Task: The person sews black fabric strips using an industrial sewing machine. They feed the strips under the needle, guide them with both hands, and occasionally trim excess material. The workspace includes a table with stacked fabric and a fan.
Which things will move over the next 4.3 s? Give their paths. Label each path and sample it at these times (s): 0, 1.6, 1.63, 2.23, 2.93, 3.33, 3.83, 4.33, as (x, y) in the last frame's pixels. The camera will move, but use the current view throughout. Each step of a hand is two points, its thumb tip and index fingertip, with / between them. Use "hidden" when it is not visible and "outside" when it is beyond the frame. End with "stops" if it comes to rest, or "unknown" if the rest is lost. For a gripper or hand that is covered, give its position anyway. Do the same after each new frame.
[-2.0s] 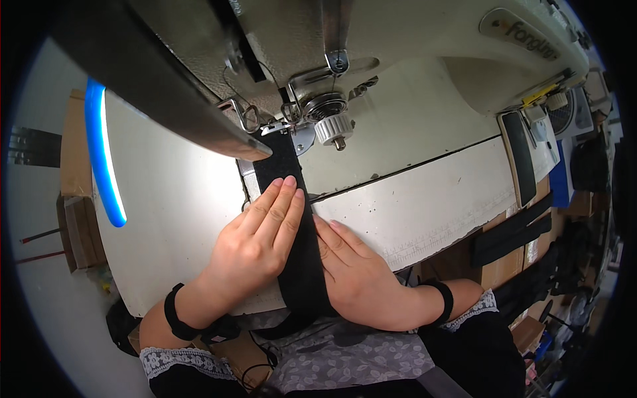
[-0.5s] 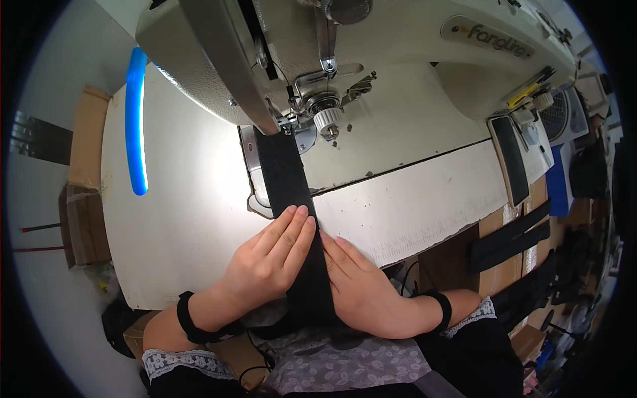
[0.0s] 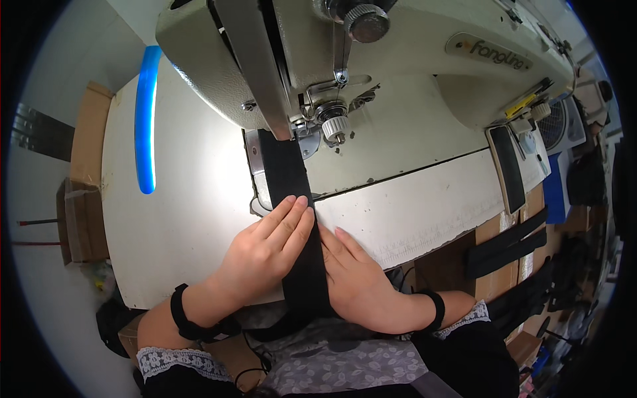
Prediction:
long black fabric strap: (307, 259) (297, 241) (296, 241) (294, 242) (291, 223) (296, 242) (296, 243) (299, 237)
left hand: (292, 239)/(306, 212) (285, 208)/(299, 182) (284, 205)/(299, 178) (283, 211)/(302, 187) (260, 195)/(263, 171) (284, 225)/(310, 198) (287, 227)/(305, 203) (286, 223)/(304, 195)
right hand: (324, 278)/(321, 252) (314, 260)/(303, 226) (314, 257)/(302, 222) (319, 276)/(309, 245) (292, 316)/(281, 304) (314, 300)/(302, 285) (323, 283)/(311, 257) (322, 275)/(309, 246)

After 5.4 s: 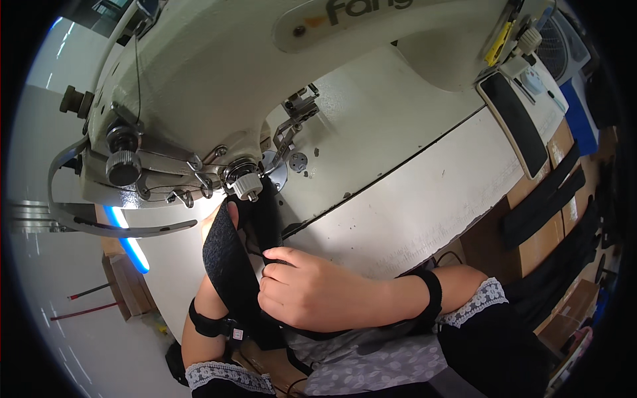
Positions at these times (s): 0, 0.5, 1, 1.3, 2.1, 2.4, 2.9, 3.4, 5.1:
long black fabric strap: (261, 227) (257, 217) (287, 262) (297, 256) (298, 251) (295, 243) (263, 192) (281, 195) hidden
left hand: (225, 199)/(256, 189) (213, 198)/(248, 186) (273, 239)/(278, 207) (278, 240)/(281, 211) (282, 255)/(286, 222) (281, 267)/(293, 236) (367, 190)/(358, 171) (261, 222)/(258, 195) (243, 214)/(242, 206)
right hand: (277, 302)/(272, 295) (265, 306)/(270, 300) (322, 289)/(312, 264) (330, 286)/(318, 263) (325, 208)/(315, 197) (328, 171)/(308, 164) (308, 214)/(297, 176) (329, 198)/(308, 167) (328, 163)/(318, 153)

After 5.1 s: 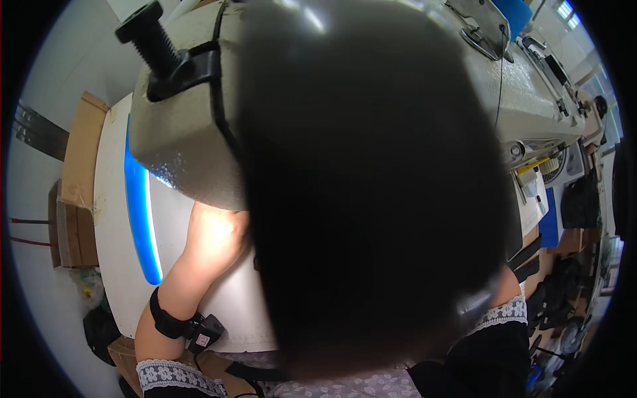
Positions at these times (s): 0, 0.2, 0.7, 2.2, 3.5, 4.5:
long black fabric strap: hidden hidden hidden (301, 233) (307, 254) (311, 257)
left hand: (245, 216)/(249, 207) (253, 212)/(261, 200) (265, 211)/(277, 196) (282, 337)/(299, 318) (292, 262)/(309, 227) (296, 258)/(315, 227)
right hand: (367, 203)/(362, 190) (370, 203)/(363, 188) (386, 210)/(365, 186) (305, 319)/(278, 296) (319, 317)/(297, 296) (329, 309)/(309, 282)

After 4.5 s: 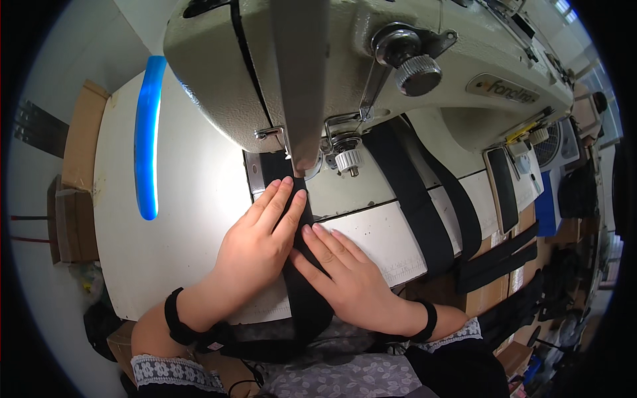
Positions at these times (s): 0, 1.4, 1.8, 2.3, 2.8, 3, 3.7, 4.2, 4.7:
long black fabric strap: (301, 227) (292, 185) (290, 195) (293, 211) (292, 205) (291, 195) (295, 235) (300, 232) (301, 237)
left hand: (286, 229)/(303, 196) (282, 245)/(306, 212) (284, 264)/(304, 233) (287, 293)/(307, 272) (287, 265)/(305, 241) (285, 251)/(303, 223) (282, 202)/(292, 173) (281, 201)/(290, 162) (281, 201)/(291, 162)
right hand: (320, 281)/(300, 252) (320, 280)/(300, 256) (327, 298)/(300, 272) (330, 316)/(308, 297) (328, 293)/(313, 269) (327, 287)/(313, 258) (320, 258)/(306, 217) (333, 195)/(324, 182) (331, 194)/(335, 193)

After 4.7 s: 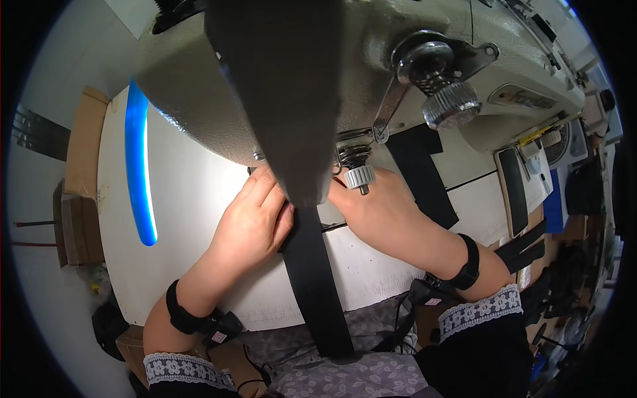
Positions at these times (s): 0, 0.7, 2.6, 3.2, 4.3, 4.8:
long black fabric strap: (307, 244) (311, 257) (300, 224) (296, 212) (278, 174) (291, 191)
left hand: (286, 207)/(295, 167) (300, 239)/(310, 197) (308, 315)/(319, 295) (297, 284)/(311, 259) (290, 211)/(297, 193) (291, 204)/(293, 192)
right hand: (338, 199)/(342, 198) (342, 281)/(325, 246) (344, 307)/(336, 299) (339, 277)/(331, 264) (333, 230)/(317, 199) (335, 231)/(319, 207)

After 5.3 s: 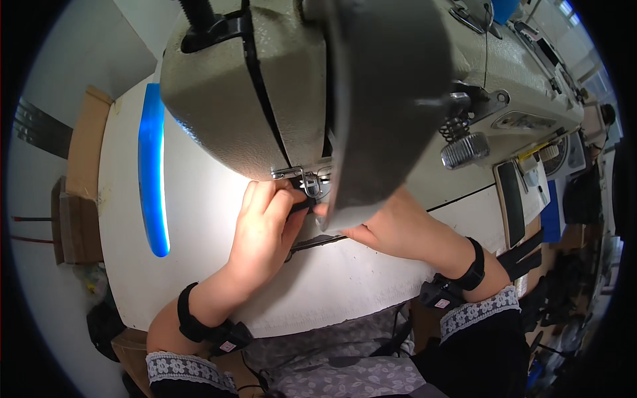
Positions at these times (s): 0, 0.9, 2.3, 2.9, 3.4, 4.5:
left hand: (298, 212)/(298, 203) (284, 207)/(288, 192) (298, 219)/(315, 207) (300, 210)/(307, 198) (306, 205)/(302, 197) (293, 231)/(314, 203)
right hand: (333, 226)/(325, 211) (331, 221)/(311, 209) (338, 217)/(333, 213) (338, 220)/(329, 212) (337, 219)/(328, 213) (338, 215)/(333, 209)

